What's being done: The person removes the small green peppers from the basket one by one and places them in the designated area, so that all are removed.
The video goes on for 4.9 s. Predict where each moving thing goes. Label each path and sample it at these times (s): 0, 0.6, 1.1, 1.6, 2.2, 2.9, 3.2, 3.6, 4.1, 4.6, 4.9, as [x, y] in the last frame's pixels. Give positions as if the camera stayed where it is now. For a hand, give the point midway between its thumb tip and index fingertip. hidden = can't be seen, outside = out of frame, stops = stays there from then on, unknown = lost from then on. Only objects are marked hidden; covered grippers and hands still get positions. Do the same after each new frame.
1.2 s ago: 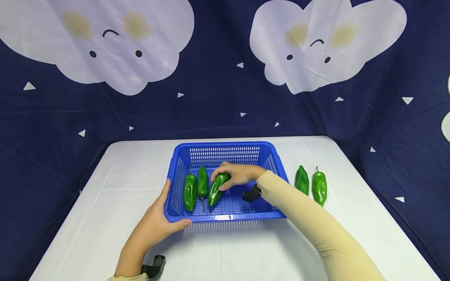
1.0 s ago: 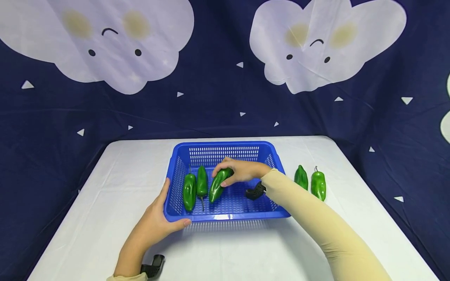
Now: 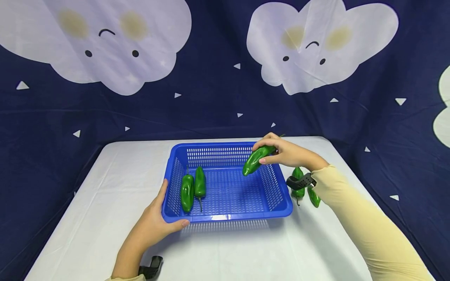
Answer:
small green pepper: [257, 158] [284, 157] [304, 160] [309, 165] [308, 171] stops
right hand: [257, 156] [284, 155] [304, 158] [309, 162] [309, 169] [309, 167] [303, 153] [259, 143] [212, 158] [197, 173] [195, 178]

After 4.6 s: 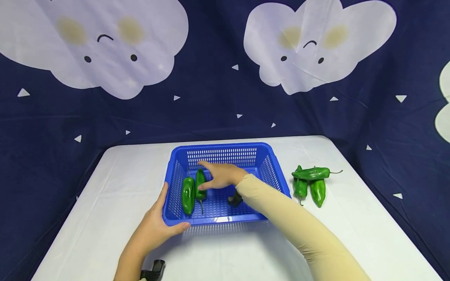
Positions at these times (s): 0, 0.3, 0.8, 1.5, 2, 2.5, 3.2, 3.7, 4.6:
right hand: [198, 175] [195, 180] [192, 184] [198, 186] [196, 186] [193, 188] stops

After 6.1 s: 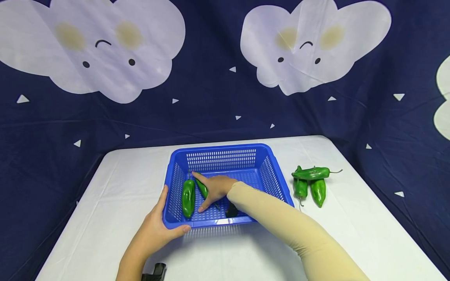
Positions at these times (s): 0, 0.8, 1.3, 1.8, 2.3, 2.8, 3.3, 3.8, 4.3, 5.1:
small green pepper: [202, 188] [202, 188] [209, 183] [225, 165] [246, 156] [272, 151] [298, 157] [297, 167] [285, 169] [281, 167]
right hand: [194, 191] [195, 190] [202, 185] [215, 166] [236, 156] [264, 150] [292, 155] [291, 166] [281, 167] [276, 176]

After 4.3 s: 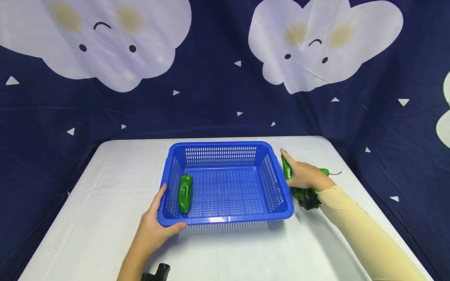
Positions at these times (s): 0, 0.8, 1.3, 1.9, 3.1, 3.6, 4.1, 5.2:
small green pepper: [287, 169] [283, 166] [284, 172] [287, 179] stops
small green pepper: [185, 194] [185, 194] [185, 194] [185, 194] [185, 194] [185, 194] [185, 193] [200, 190]
right hand: [282, 167] [276, 175] [280, 180] [282, 178] [208, 146] [184, 169] [181, 184] [192, 185]

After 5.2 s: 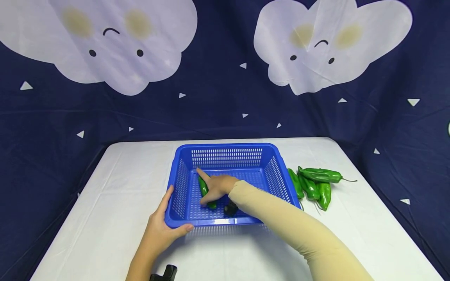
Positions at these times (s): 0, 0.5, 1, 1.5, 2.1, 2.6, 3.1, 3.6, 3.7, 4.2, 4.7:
small green pepper: [206, 192] [209, 191] [213, 186] [217, 183] [216, 180] [218, 177] [224, 172] [231, 162] [233, 159] [242, 152] [259, 147]
right hand: [198, 186] [201, 187] [204, 184] [207, 181] [209, 177] [211, 175] [218, 169] [224, 158] [226, 156] [234, 148] [251, 143]

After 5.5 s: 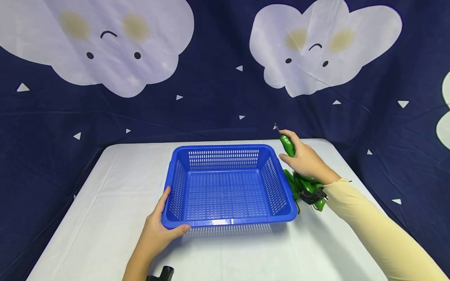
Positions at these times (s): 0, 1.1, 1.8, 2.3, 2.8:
small green pepper: [289, 147] [309, 168] [305, 183] [300, 186] [301, 186]
right hand: [282, 142] [301, 164] [297, 179] stops

